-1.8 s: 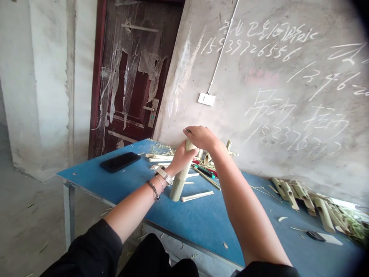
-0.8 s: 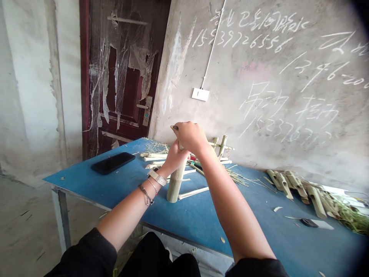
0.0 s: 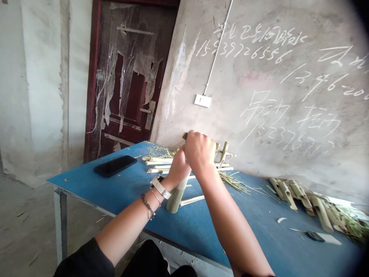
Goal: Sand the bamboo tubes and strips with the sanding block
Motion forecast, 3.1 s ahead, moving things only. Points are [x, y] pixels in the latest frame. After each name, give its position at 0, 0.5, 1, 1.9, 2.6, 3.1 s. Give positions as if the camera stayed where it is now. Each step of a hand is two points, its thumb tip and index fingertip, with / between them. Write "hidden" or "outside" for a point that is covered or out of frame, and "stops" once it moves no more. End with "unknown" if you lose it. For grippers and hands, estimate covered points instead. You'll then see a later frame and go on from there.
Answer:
thick bamboo tube: [179, 185] [179, 181] [180, 177] [177, 177] hidden hidden
dark sanding block: [186, 136] [189, 139] [195, 137] [222, 157] [227, 213] [221, 230]
left hand: [196, 157]/[192, 155] [197, 156]/[194, 158] [197, 157]/[193, 163] [193, 162]/[190, 162] unknown
right hand: [193, 139]/[189, 140] [187, 139]/[178, 135] [195, 134]/[184, 132] [234, 148]/[219, 141] [237, 205]/[223, 200] [226, 219]/[213, 215]

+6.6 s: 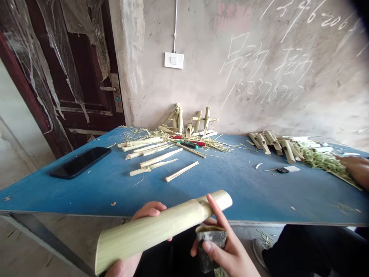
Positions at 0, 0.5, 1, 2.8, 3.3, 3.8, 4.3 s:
thick bamboo tube: [164, 227] [206, 220] [204, 225] hidden [182, 190] [180, 184] [179, 201]
dark sanding block: [210, 246] [234, 235] [235, 237] hidden hidden hidden hidden
left hand: [120, 257]/[154, 216] [167, 270]/[187, 240] [134, 261]/[164, 223] unknown
right hand: [209, 243]/[206, 199] [227, 231]/[231, 197] [220, 237]/[223, 212] [197, 178]/[178, 170] [187, 183]/[165, 177] [216, 146]/[206, 128] [201, 171]/[189, 154]

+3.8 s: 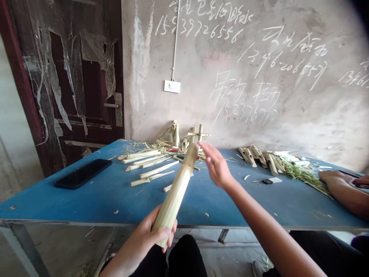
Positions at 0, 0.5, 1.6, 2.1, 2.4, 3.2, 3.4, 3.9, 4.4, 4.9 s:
thick bamboo tube: [179, 189] [179, 203] [201, 158] [186, 164] [194, 160] [188, 165] [186, 166] [186, 164] [179, 161] [178, 163]
dark sanding block: hidden hidden hidden hidden hidden hidden [186, 175] [193, 170] [198, 165] [194, 173]
left hand: [175, 229]/[178, 222] [160, 233]/[181, 224] [185, 181]/[186, 180] [180, 177]/[180, 175] [180, 180]/[181, 177] [181, 180]/[182, 174] [181, 180]/[182, 177] [180, 175]/[179, 171] [171, 172]/[172, 165] [172, 184]/[172, 180]
right hand: [207, 158]/[199, 143] [196, 178]/[187, 164] [185, 167]/[185, 166] [189, 159]/[186, 156] [185, 168]/[179, 164] [195, 160]/[188, 151] [184, 168]/[176, 162] [197, 160]/[190, 153] [198, 165]/[189, 160] [193, 174]/[184, 172]

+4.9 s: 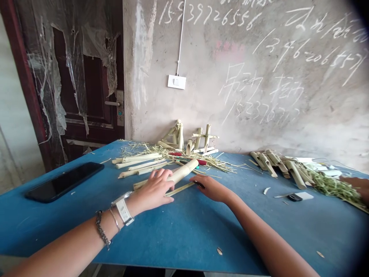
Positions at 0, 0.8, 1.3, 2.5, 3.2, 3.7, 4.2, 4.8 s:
thick bamboo tube: [180, 173] [182, 176] [179, 191] stops
dark sanding block: [199, 184] [210, 169] [201, 175] [203, 175] [203, 173] [204, 174] [197, 178] [199, 177]
thin bamboo strip: [180, 189] [186, 172] [183, 174] [182, 177] [185, 173] [186, 173] [184, 172] hidden
left hand: [172, 199]/[172, 193] [173, 179]/[172, 179] [177, 180]/[177, 178] [180, 185]/[187, 171] [182, 185]/[185, 178] [181, 184]/[183, 184] [177, 180]/[182, 179] unknown
right hand: [199, 185]/[188, 182] [206, 168]/[202, 160] [198, 173]/[191, 166] [197, 172]/[190, 167] [199, 171]/[192, 161] [199, 171]/[194, 160] [196, 175]/[190, 174] [196, 175]/[187, 174]

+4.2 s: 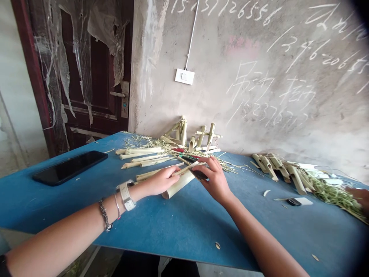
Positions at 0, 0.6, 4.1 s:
dark sanding block: [200, 175] [202, 174] [193, 182]
right hand: [199, 172]/[193, 170] [200, 171]/[191, 170] [192, 176]/[187, 175]

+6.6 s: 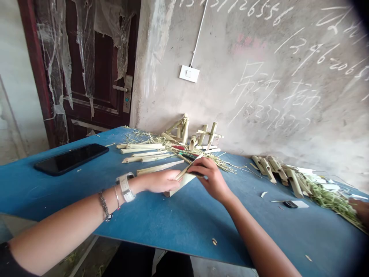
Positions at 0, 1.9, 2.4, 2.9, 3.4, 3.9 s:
dark sanding block: [199, 174] hidden [183, 176] [218, 153] [201, 164] [202, 161]
thin bamboo strip: [189, 166] hidden [199, 159] [194, 160] [188, 165] [176, 149]
right hand: [194, 171]/[187, 171] [203, 166]/[191, 156] [195, 172]/[182, 163] [222, 159]/[216, 143] [205, 165]/[194, 153] [207, 165]/[197, 154]

